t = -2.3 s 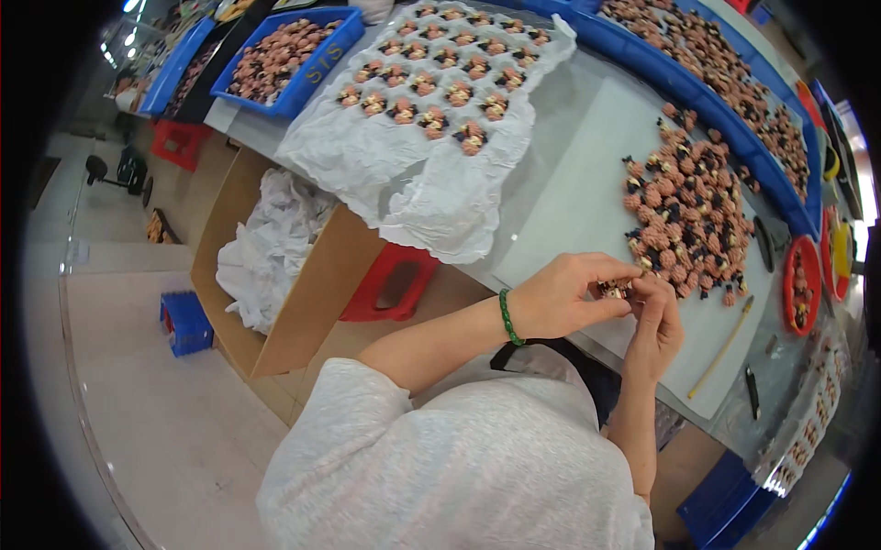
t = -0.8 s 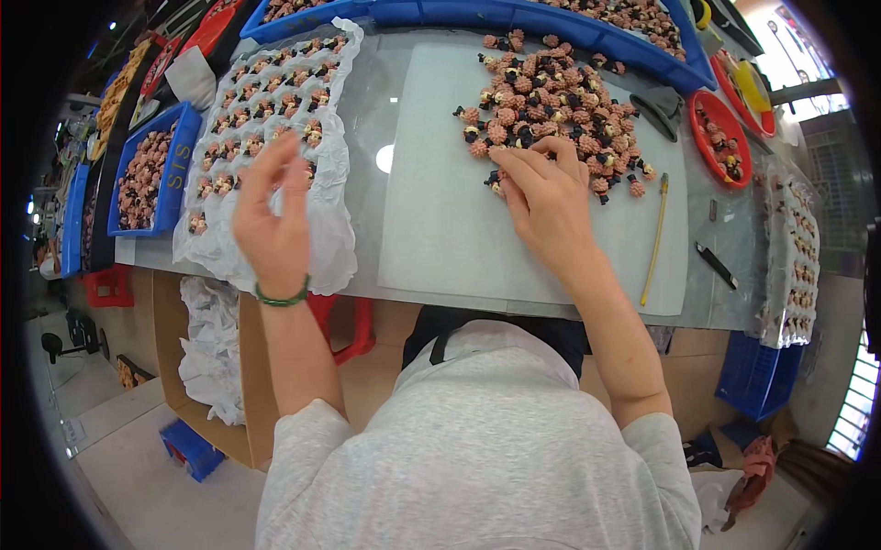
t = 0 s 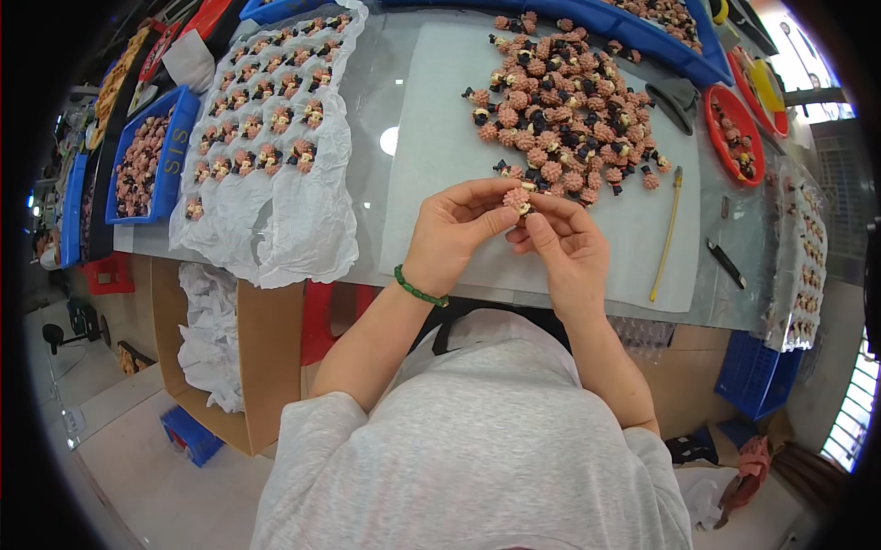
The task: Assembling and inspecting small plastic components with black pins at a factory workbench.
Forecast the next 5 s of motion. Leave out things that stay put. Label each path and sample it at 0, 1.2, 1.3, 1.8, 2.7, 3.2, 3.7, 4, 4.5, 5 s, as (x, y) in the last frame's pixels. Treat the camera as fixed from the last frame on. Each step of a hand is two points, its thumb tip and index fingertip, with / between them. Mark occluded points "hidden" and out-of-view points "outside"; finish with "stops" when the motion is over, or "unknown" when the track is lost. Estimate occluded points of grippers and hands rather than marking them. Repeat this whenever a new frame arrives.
pink and black figurine: (518, 199) (503, 229) (502, 231) (491, 216) (469, 223) (342, 210) (251, 207) (214, 207) stops
pink and black figurine: hidden (538, 198) (531, 210) (530, 225) (470, 224) (330, 208) (247, 205) (216, 205) stops
pink and black figurine: hidden hidden hidden hidden hidden hidden hidden (599, 151) (524, 211) (463, 198)
left hand: (515, 212)/(520, 183) (505, 184)/(533, 193) (510, 189)/(535, 201) (519, 223)/(526, 197) (485, 232)/(488, 191) (228, 201)/(217, 189) (231, 180)/(195, 175) (414, 193)/(412, 159) (512, 204)/(524, 184) (457, 185)/(470, 167)
right hand: (535, 218)/(531, 197) (552, 211)/(562, 197) (541, 229)/(554, 213) (533, 244)/(562, 208) (547, 215)/(526, 211) (548, 217)/(525, 215) (602, 157)/(611, 133) (589, 165)/(596, 139) (530, 233)/(545, 199) (527, 204)/(530, 180)

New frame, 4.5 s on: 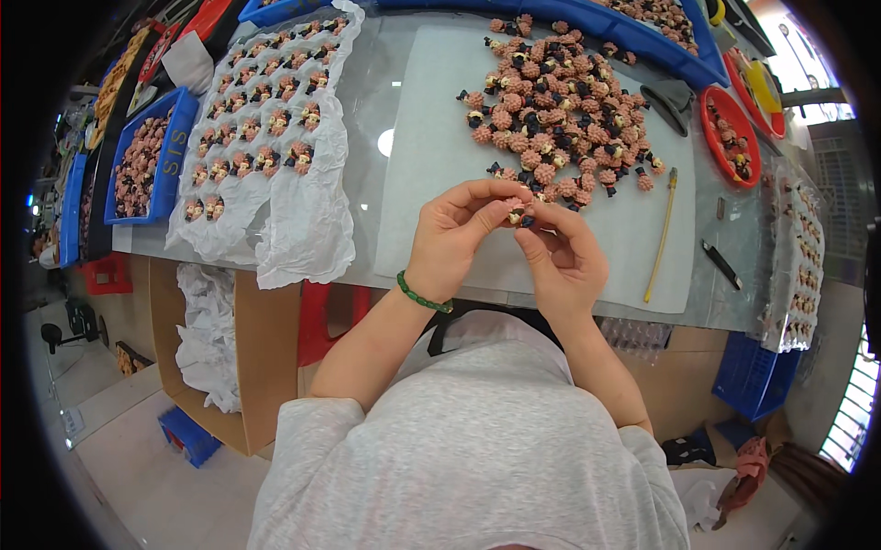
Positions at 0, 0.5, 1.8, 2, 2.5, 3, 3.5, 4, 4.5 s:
pink and black figurine: (518, 213) (458, 200) (496, 205) (491, 213) (225, 208) (235, 198) stops
pink and black figurine: hidden (529, 195) (501, 231) (494, 227) (228, 209) (239, 199) stops
left hand: (506, 206)/(518, 187) (452, 187)/(465, 169) (489, 211)/(495, 181) (495, 233)/(500, 194) (236, 209)/(218, 191) (235, 209)/(228, 201) (256, 232)/(246, 224) (286, 210)/(274, 195) (268, 212)/(256, 188)
right hand: (523, 234)/(539, 201) (521, 206)/(524, 182) (510, 230)/(515, 212) (510, 221)/(509, 208) (540, 212)/(520, 208) (542, 212)/(522, 209) (381, 288)/(346, 273) (368, 281)/(335, 252) (447, 233)/(426, 210)

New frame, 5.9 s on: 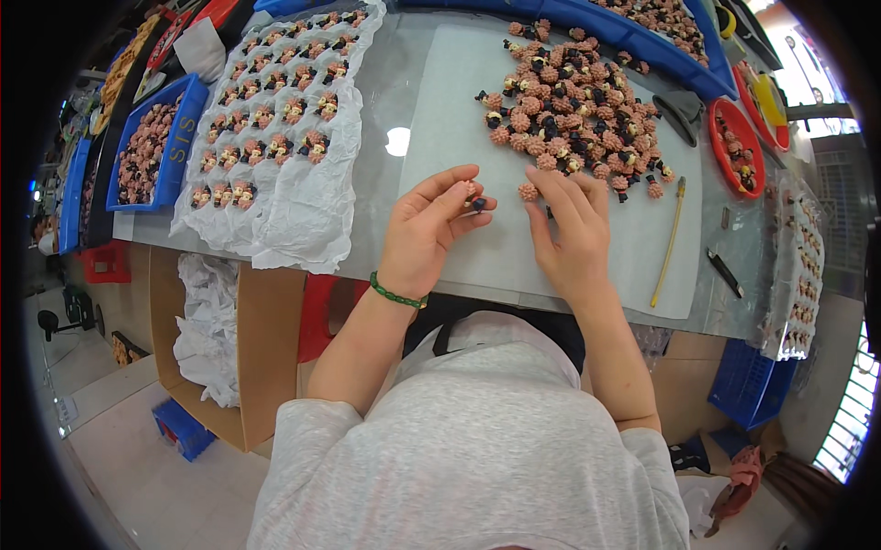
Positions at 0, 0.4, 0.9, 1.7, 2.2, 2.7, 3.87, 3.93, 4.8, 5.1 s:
pink and black figurine: (472, 198) (473, 212) (470, 210) (467, 234) (353, 206) (273, 192) stops
pink and black figurine: (531, 194) (517, 213) (508, 213) (474, 230) (356, 206) (276, 194) stops
left hand: (463, 186)/(478, 172) (494, 199)/(506, 191) (492, 214)/(501, 191) (479, 243)/(479, 194) (293, 191)/(272, 162) (351, 185)/(342, 148) (452, 184)/(463, 168) (451, 181)/(460, 166) (481, 204)/(482, 189) (458, 193)/(471, 172)
right hand: (537, 204)/(534, 176) (510, 219)/(520, 181) (516, 232)/(536, 191) (522, 212)/(502, 204) (533, 206)/(511, 200) (501, 128)/(495, 107) (505, 151)/(487, 130) (507, 136)/(485, 117) (505, 219)/(512, 191) (499, 223)/(502, 203)

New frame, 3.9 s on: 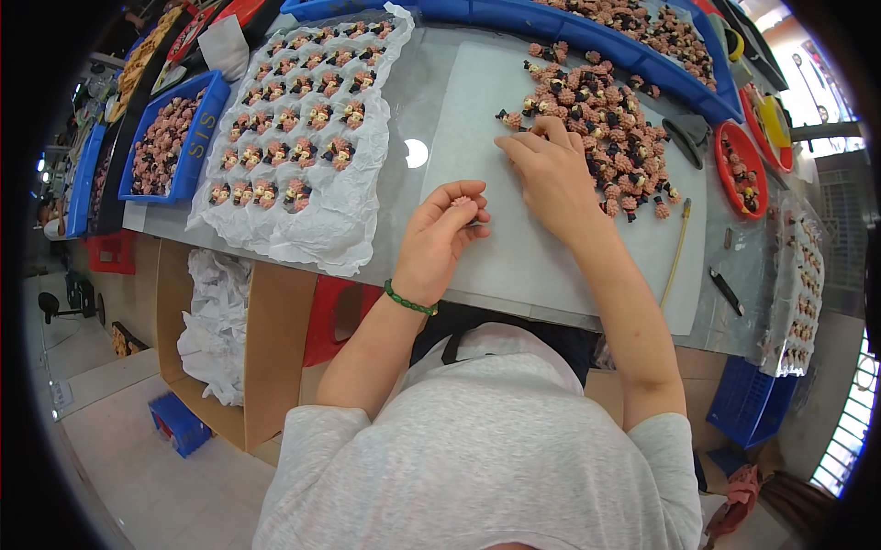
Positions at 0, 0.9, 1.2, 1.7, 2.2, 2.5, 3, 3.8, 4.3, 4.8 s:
pink and black figurine: (465, 209) (462, 218) (475, 209) (411, 215) (355, 205) (330, 201) stops
pink and black figurine: hidden (509, 223) (505, 237) (417, 207) (359, 197) (333, 194) stops
white tissue paper sheet with a hole: hidden hidden hidden hidden hidden hidden (226, 302) (206, 342) (180, 331) (409, 280)
left hand: (471, 195)/(480, 181) (499, 219)/(500, 205) (478, 207)/(491, 188) (428, 221)/(416, 175) (378, 193)/(331, 168) (216, 259)/(202, 249) (222, 291)/(212, 294) (153, 330)/(144, 320) (177, 303)/(184, 311) (389, 260)/(402, 251)
right hand: (525, 154)/(506, 135) (521, 234)/(529, 208) (515, 238)/(519, 219) (530, 215)/(502, 216) (505, 224)/(485, 227) (477, 228)/(464, 228) (482, 224)/(471, 225) (472, 227)/(462, 228) (461, 236)/(450, 239) (412, 283)/(417, 246)

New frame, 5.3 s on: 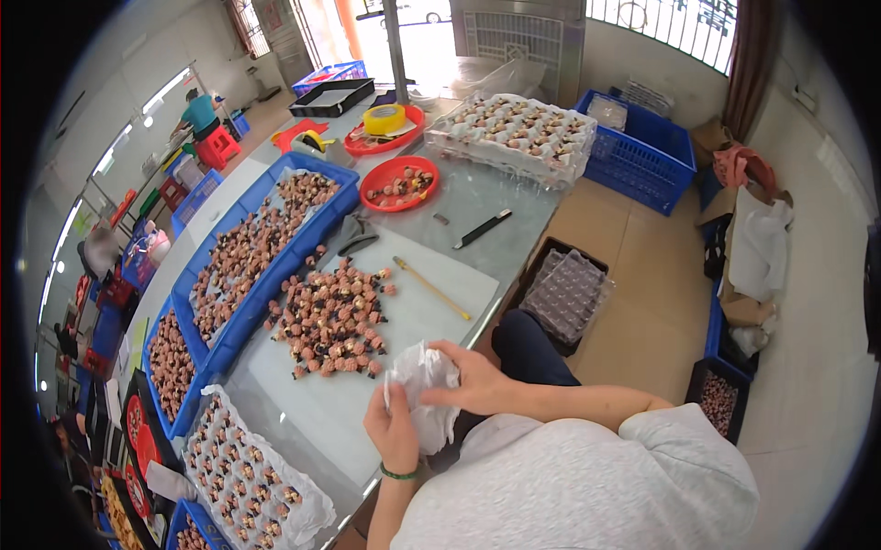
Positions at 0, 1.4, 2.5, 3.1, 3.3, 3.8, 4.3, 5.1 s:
white tissue paper sheet with a hole: (424, 393) (616, 252) (610, 247) (632, 243) (634, 234) (599, 159) (530, 138) (529, 124)
left hand: (394, 388)/(404, 382) (600, 222)/(600, 225) (568, 199)/(559, 170) (618, 193)/(615, 190) (603, 184)/(599, 175) (581, 109)/(574, 108) (446, 90)/(438, 98) (493, 113)/(488, 101)
right hand: (426, 394)/(419, 357) (636, 215)/(631, 219) (650, 241)/(653, 239) (674, 206)/(672, 206) (666, 188)/(669, 192) (597, 130)/(600, 118) (605, 138)/(604, 143) (555, 156)/(550, 140)

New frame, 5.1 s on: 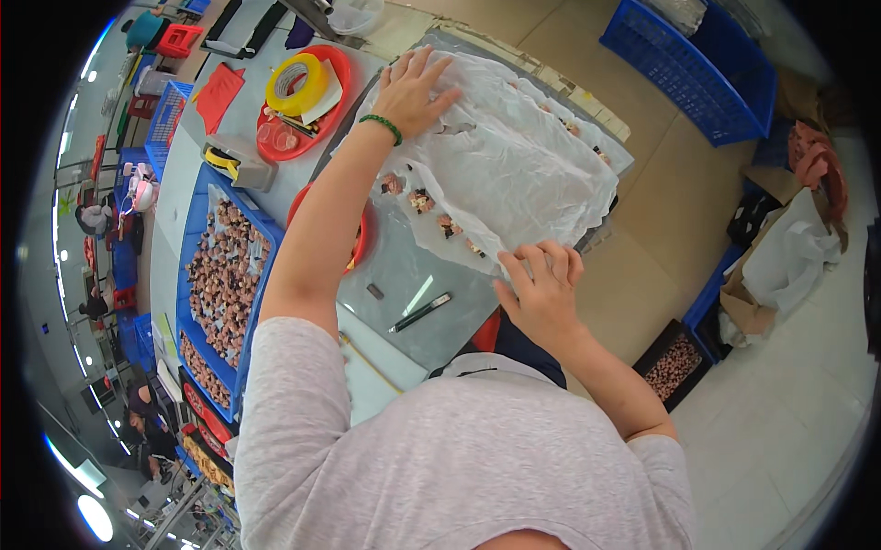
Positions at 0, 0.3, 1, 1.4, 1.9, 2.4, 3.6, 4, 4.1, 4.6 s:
white tissue paper sheet with a hole: (502, 162) (492, 171) (479, 168) (465, 167) (474, 163) (485, 161) (487, 154) (416, 164) stops
left hand: (454, 93)/(449, 62) (461, 102)/(452, 62) (342, 145)/(330, 147) (324, 146)/(319, 149) (431, 72)/(427, 56) (440, 64)/(440, 53) (447, 123)/(442, 81) (431, 195)/(422, 168) (403, 259)/(395, 238) (361, 473)/(345, 484)
right hand: (510, 278)/(509, 255) (505, 308)/(493, 293) (599, 180)/(610, 176) (609, 167)/(619, 161) (504, 236)/(525, 183) (503, 246)/(546, 181) (491, 270)/(516, 197) (467, 237)/(473, 197) (419, 259)/(415, 234) (265, 396)/(251, 404)

